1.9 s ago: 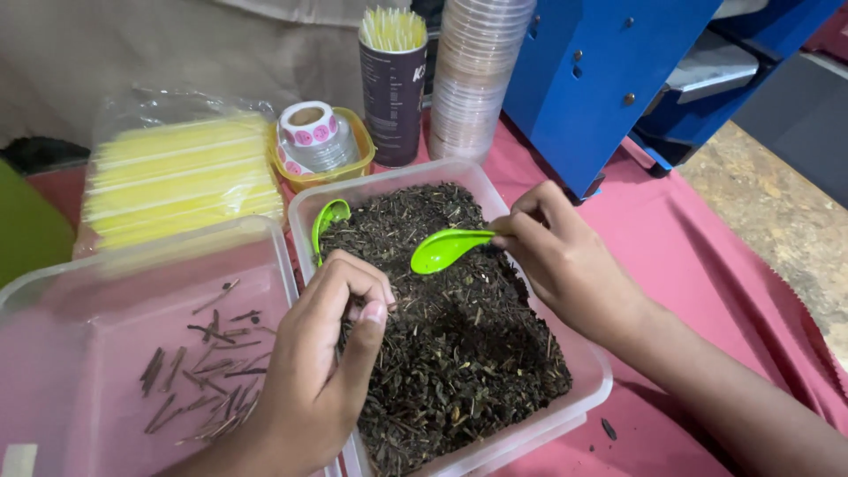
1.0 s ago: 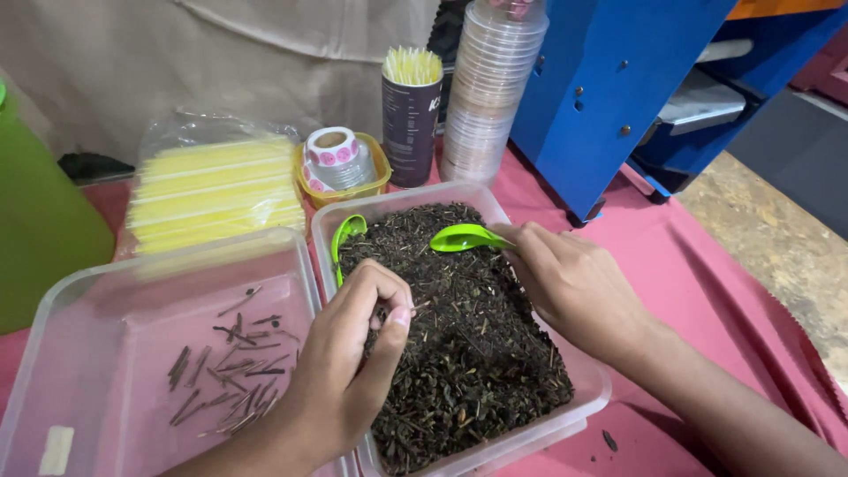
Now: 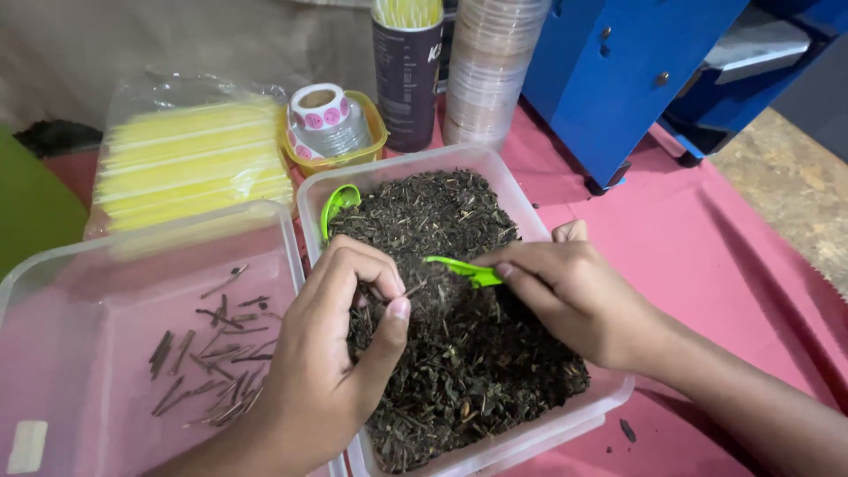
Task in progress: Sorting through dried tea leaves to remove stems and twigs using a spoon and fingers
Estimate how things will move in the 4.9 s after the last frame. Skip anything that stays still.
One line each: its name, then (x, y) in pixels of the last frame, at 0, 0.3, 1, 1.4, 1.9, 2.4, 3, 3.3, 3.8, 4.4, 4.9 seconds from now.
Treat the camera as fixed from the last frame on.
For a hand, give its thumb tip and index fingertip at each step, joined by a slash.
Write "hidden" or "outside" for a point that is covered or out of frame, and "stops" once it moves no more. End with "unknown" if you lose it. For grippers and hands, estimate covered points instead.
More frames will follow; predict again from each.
green plastic spoon: (472, 272) (488, 241) (465, 228) (494, 208) (469, 250) (468, 265) (464, 311) (474, 262) (470, 251) (446, 289) (446, 325)
small brown tea stem: (413, 290) (427, 297) (429, 301) (418, 299) (413, 297) (411, 296) (396, 286) (399, 284) (399, 283) stops
left hand: (400, 303)/(396, 306) (421, 307)/(411, 311) (422, 309)/(410, 317) (407, 310)/(398, 319) (402, 311)/(392, 319) (402, 306)/(388, 316) (389, 296)/(386, 298) (389, 293)/(386, 299) (386, 296)/(384, 299) (385, 291)/(386, 294) (381, 287)/(382, 291)
right hand: (499, 270)/(473, 262) (522, 241)/(486, 234) (518, 247)/(490, 222) (543, 243)/(517, 196) (523, 262)/(492, 249) (492, 269)/(490, 257) (484, 317)/(471, 299) (493, 269)/(500, 260) (503, 271)/(499, 256) (502, 306)/(469, 281) (490, 325)/(455, 312)

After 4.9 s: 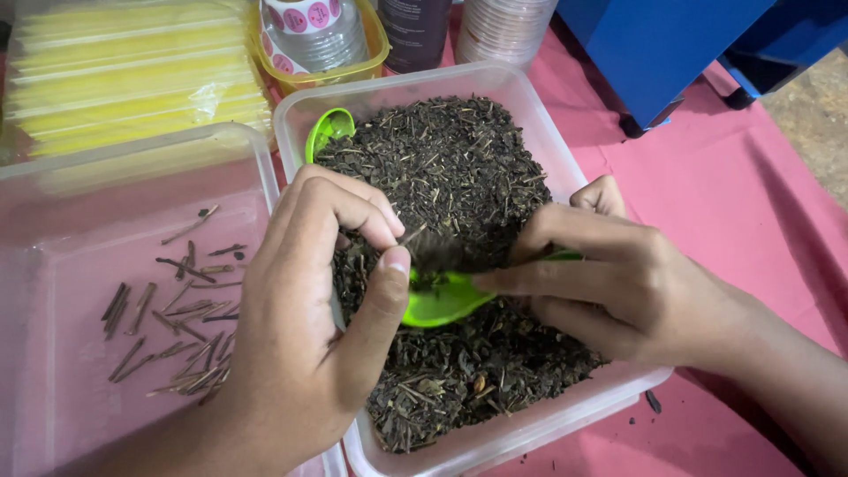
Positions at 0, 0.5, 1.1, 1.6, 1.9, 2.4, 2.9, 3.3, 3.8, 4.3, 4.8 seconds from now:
green plastic spoon: (464, 290) (467, 234) (470, 271) (524, 200) (481, 174) (525, 118) (509, 134) (515, 203) (511, 245) (478, 242) (456, 189)
right hand: (520, 293)/(475, 275) (546, 242)/(508, 221) (514, 263)/(496, 261) (543, 212)/(522, 199) (561, 202)/(512, 183) (583, 192)/(539, 144) (575, 195)/(537, 150) (569, 223)/(529, 216) (537, 245)/(495, 236) (553, 228)/(500, 201) (552, 201)/(507, 190)

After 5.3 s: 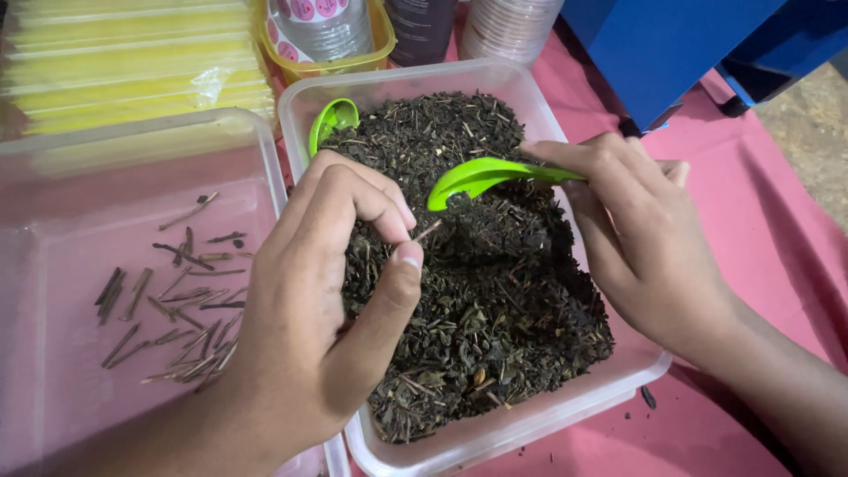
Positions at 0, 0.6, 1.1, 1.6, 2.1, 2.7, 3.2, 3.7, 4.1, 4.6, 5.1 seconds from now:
green plastic spoon: (492, 174) (478, 191) (486, 206) (511, 238) (518, 242) (489, 231) (488, 210) (490, 230) (506, 242) (482, 257) (481, 214)
left hand: (412, 245)/(400, 247) (406, 242)/(400, 247) (407, 246)/(400, 251) (404, 251)/(406, 252) (413, 249)/(408, 255) stops
right hand: (581, 188)/(532, 151) (591, 186)/(516, 181) (612, 229)/(535, 193) (563, 238)/(547, 240) (558, 246)/(543, 242) (537, 226)/(548, 210) (531, 224)/(535, 207) (547, 212)/(525, 205) (556, 230)/(522, 209) (546, 229)/(536, 204) (535, 237)/(542, 218)

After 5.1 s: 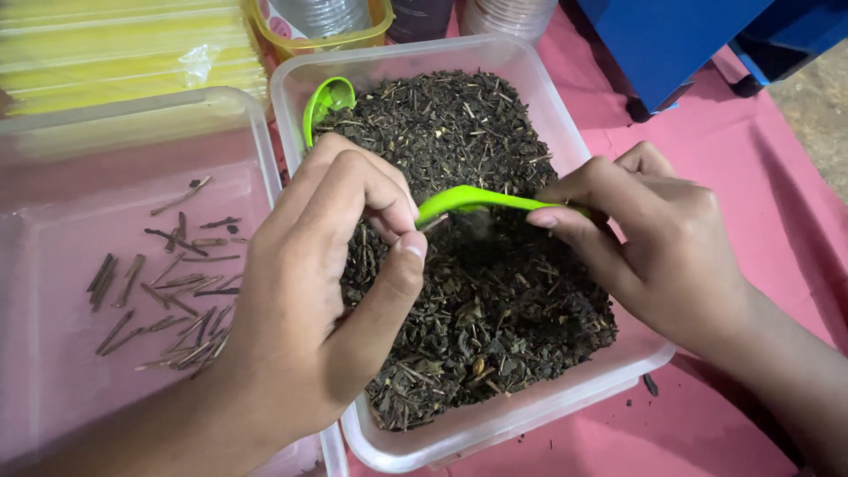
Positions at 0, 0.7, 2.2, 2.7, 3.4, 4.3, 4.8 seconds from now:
green plastic spoon: (482, 199) (482, 211) (486, 235) (473, 215) (479, 188) (491, 208) (501, 210)
left hand: (417, 235)/(408, 245) (420, 242)/(414, 250) (423, 239)/(412, 246) (422, 238)/(412, 249) (424, 243)/(416, 253) (420, 239)/(414, 246) (412, 252)/(411, 254)
right hand: (538, 223)/(546, 203) (562, 222)/(525, 205) (534, 216)/(521, 204) (535, 227)/(527, 197) (535, 208)/(531, 173) (553, 203)/(536, 196) (539, 212)/(524, 183)

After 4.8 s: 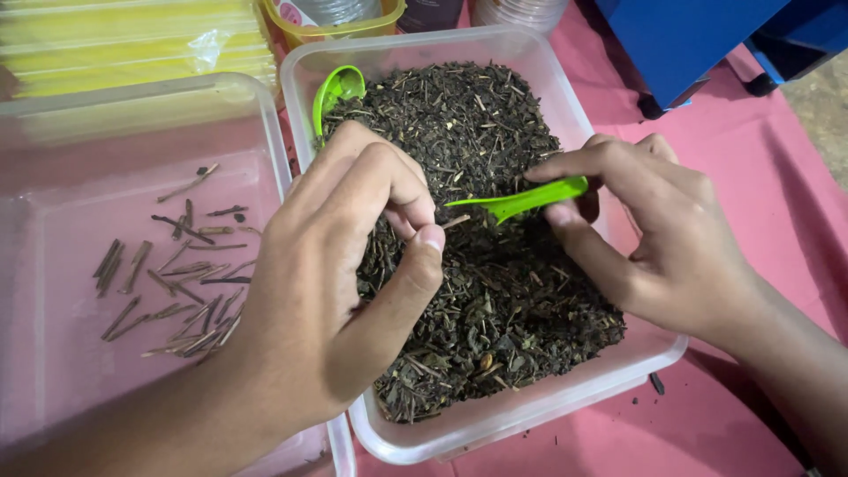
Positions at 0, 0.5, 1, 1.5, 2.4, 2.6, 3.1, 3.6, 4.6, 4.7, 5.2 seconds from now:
green plastic spoon: (513, 203) (516, 213) (520, 226) (489, 223) (482, 196) (480, 203) (523, 225) (493, 251) (491, 223) (491, 231) (499, 232)
left hand: (435, 240)/(425, 245) (445, 235)/(430, 243) (449, 230)/(431, 245) (448, 234)/(433, 243) (450, 234)/(436, 241) stops
right hand: (552, 205)/(537, 175) (575, 185)/(544, 186) (573, 193)/(543, 173) (556, 199)/(548, 184) (594, 195)/(522, 188) (591, 201)/(520, 197) (548, 236)/(534, 211) (561, 228)/(543, 196) (550, 226)/(536, 223) (545, 240)/(541, 252) (576, 274)/(538, 234)

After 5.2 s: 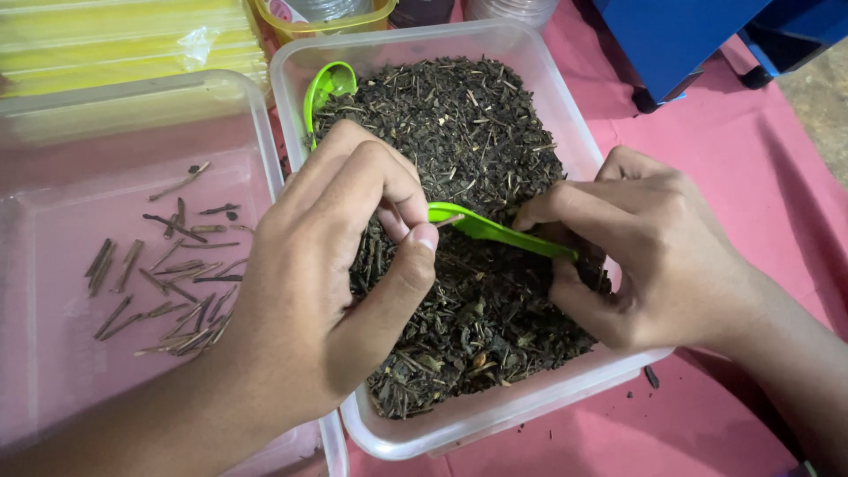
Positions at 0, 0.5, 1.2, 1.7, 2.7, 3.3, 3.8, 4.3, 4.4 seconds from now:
green plastic spoon: (489, 228) (482, 215) (490, 231) (478, 230) (483, 171) (498, 185) (500, 217) (480, 200) (487, 203)
left hand: (434, 228)/(418, 245) (434, 231)/(418, 245) (428, 250)/(420, 249) (424, 249)/(418, 250) (438, 236)/(420, 250) (434, 239)/(422, 251) (432, 248)/(420, 250) stops
right hand: (566, 269)/(527, 229) (540, 228)/(499, 204) (544, 227)/(514, 182) (547, 210)/(535, 207) (552, 179)/(552, 169) (573, 182)/(542, 173) (571, 187)/(544, 189) (555, 191)/(550, 167) (551, 192)/(541, 181)

